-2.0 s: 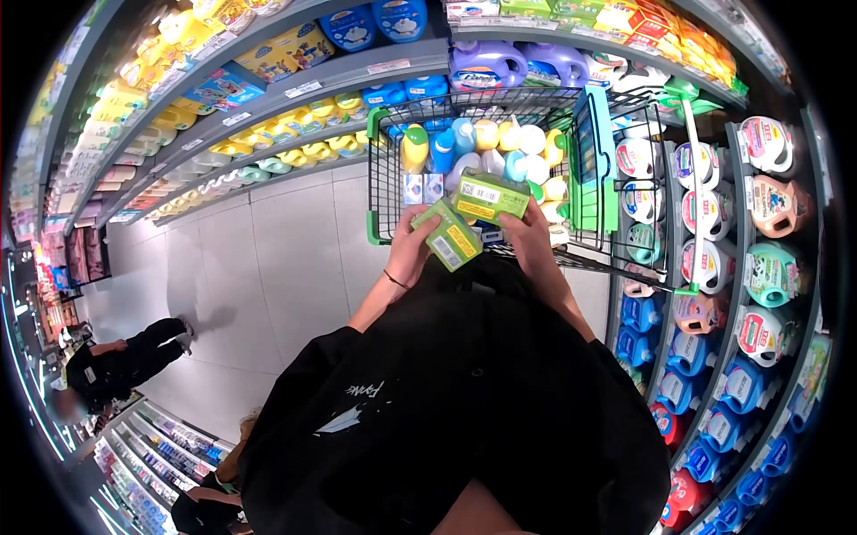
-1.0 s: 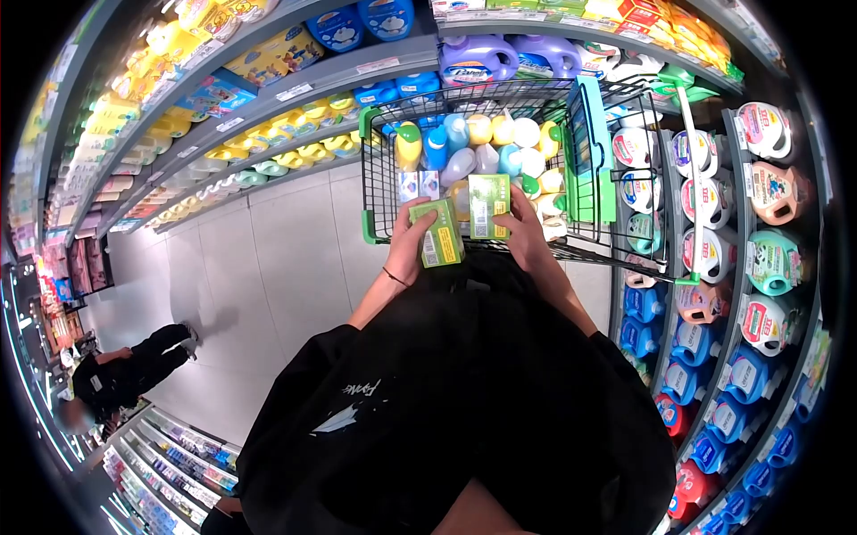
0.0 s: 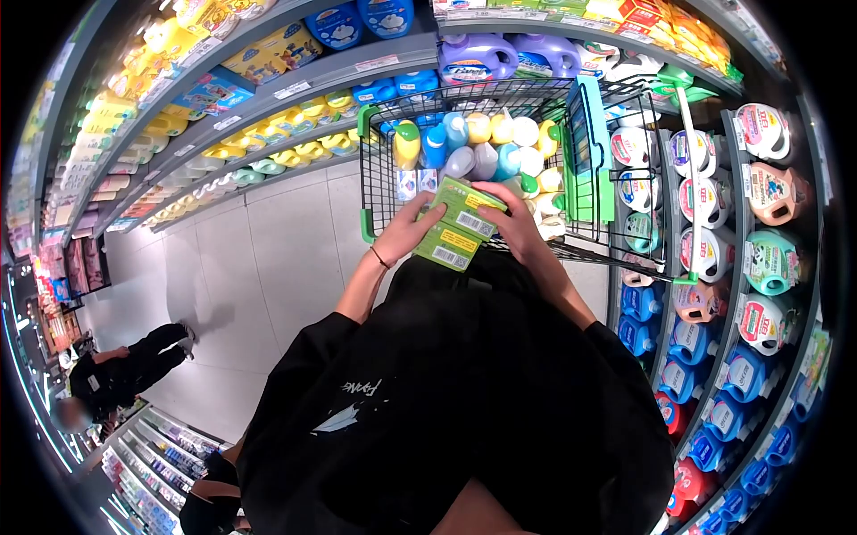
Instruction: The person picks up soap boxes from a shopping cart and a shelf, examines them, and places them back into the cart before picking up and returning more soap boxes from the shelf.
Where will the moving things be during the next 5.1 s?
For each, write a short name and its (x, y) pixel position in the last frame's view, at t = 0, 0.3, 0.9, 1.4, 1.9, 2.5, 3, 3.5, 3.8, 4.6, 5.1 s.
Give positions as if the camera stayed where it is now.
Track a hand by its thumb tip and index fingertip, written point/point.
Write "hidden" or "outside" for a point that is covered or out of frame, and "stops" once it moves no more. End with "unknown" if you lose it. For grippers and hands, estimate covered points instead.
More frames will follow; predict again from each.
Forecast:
green soap box: (447, 246) (446, 244) (458, 241) (408, 218) (409, 233) (432, 230) (412, 196) hidden hidden hidden (405, 204)
green soap box: (469, 210) (459, 206) (464, 199) (503, 180) (504, 198) (515, 213) (486, 204) (433, 196) (434, 205) (437, 198) (432, 206)
left hand: (443, 209)/(447, 204) (437, 200)/(443, 201) (441, 201)/(447, 202) (397, 209)/(393, 206) (393, 243)/(381, 248) (426, 241)/(403, 215) (417, 209)/(401, 184) (406, 220)/(399, 198) (408, 217)/(400, 197) (410, 218)/(402, 201) (406, 210)/(401, 202)
right hand: (479, 211)/(473, 191) (472, 203)/(466, 181) (479, 203)/(477, 186) (522, 178)/(516, 168) (517, 183)/(497, 184) (520, 205)/(507, 194) (491, 199)/(486, 191) (434, 192)/(444, 187) (435, 201)/(447, 195) (439, 193)/(450, 191) (429, 201)/(444, 198)

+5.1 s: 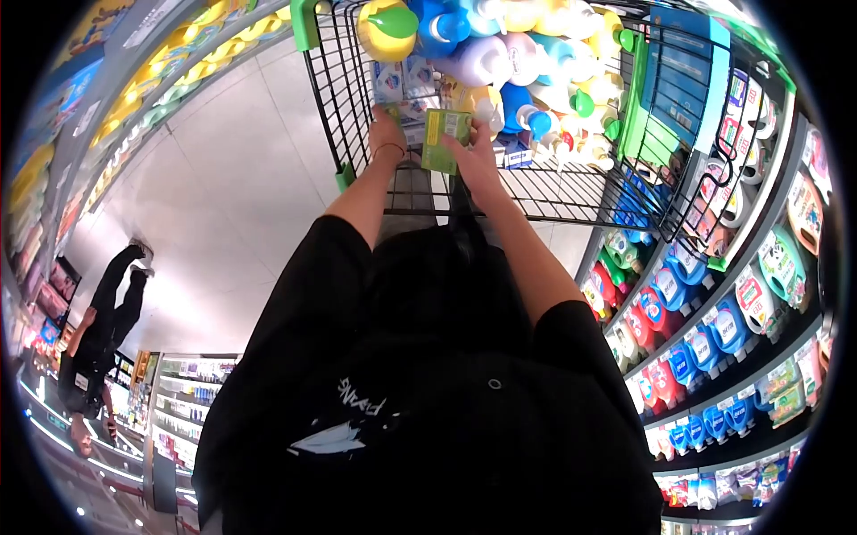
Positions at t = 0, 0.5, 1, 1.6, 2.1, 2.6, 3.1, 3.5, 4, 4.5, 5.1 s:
green soap box: (446, 140) (424, 94) (426, 79) stops
green soap box: hidden hidden hidden hidden hidden hidden hidden hidden (633, 251) (643, 267) (625, 233)
left hand: (390, 119)/(380, 106) (420, 88)/(405, 88) (420, 88)/(410, 76) (410, 146)/(413, 136) (442, 178)/(446, 164) (509, 224)/(507, 210) (525, 230)/(523, 212) (546, 207)/(547, 186) (679, 65)/(682, 47) unknown
right hand: (443, 137)/(461, 120) (438, 123)/(449, 109) (494, 208)/(491, 193) (519, 144)/(509, 125) unknown

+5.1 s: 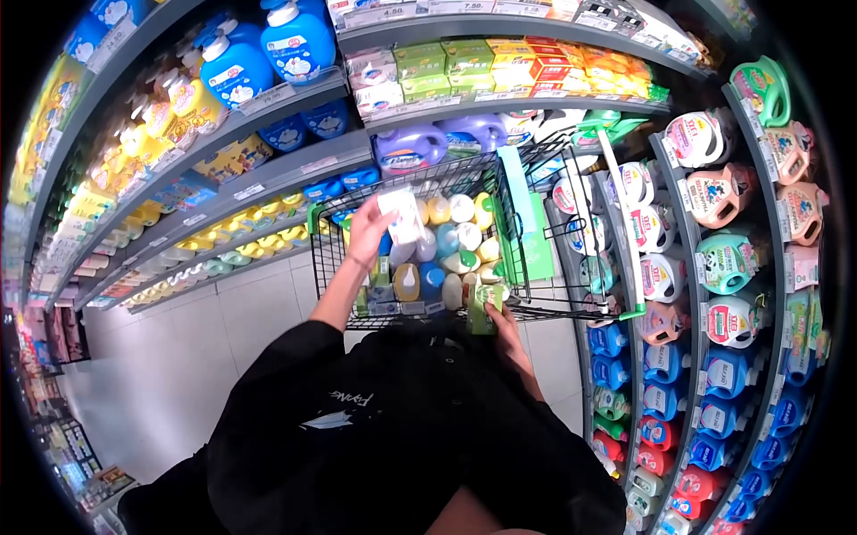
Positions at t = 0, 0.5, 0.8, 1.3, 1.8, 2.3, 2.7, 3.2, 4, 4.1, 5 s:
green soap box: (486, 308) (454, 303) (431, 306) (436, 310) (427, 304) (379, 306) (365, 299) stops
white and pink soap box: (400, 215) (379, 313) (376, 320) (349, 331) (329, 325) (340, 325) (341, 327) (351, 353) (351, 368) (352, 368) (359, 361)
left hand: (397, 214)/(395, 196) (363, 287)/(397, 288) (353, 297)/(386, 297) (335, 303)/(367, 298) (319, 299)/(347, 297) (326, 298)/(359, 304) (325, 308)/(353, 312) (333, 333)/(366, 330) (333, 350)/(370, 347) (334, 350)/(371, 346) (346, 347)/(374, 346)
right hand: (488, 306)/(483, 297) (455, 296)/(442, 291) (432, 300)/(422, 294) (432, 280)/(412, 303) (427, 274)/(398, 299) (371, 302)/(375, 293) (361, 314)/(370, 281) (375, 307)/(363, 284) (371, 290)/(363, 280) stops

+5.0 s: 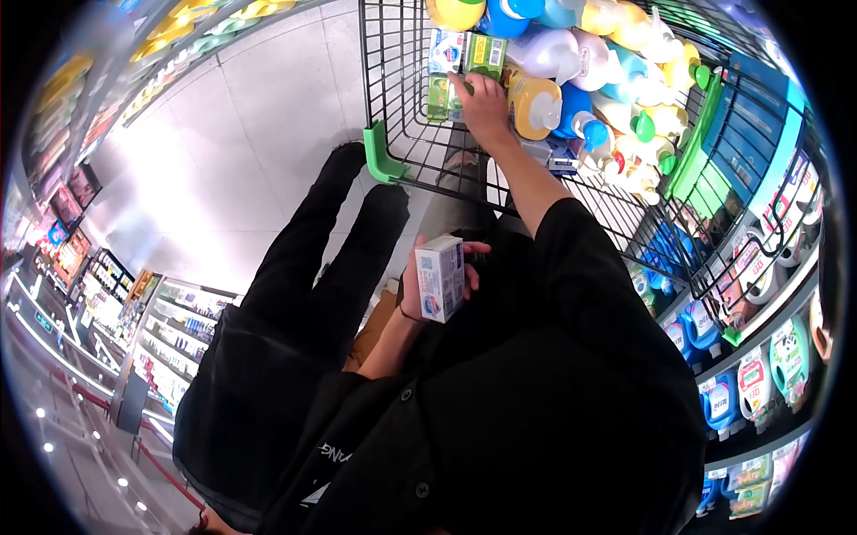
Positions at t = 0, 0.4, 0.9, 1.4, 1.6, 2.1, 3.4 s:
green soap box: (459, 98) (469, 96) (489, 99) stops
white and pink soap box: (441, 277) (442, 272) (456, 106) (450, 55) stops
left hand: (417, 233)/(470, 248) (418, 227)/(473, 241) (452, 91)/(440, 83) (444, 45)/(432, 39) (449, 46)/(435, 33) (465, 66)/(433, 39) (454, 70)/(437, 53)
right hand: (470, 98)/(453, 77) (479, 130)/(469, 106) (497, 145)/(495, 131) (538, 203)/(538, 195) (537, 192)/(538, 190) stops

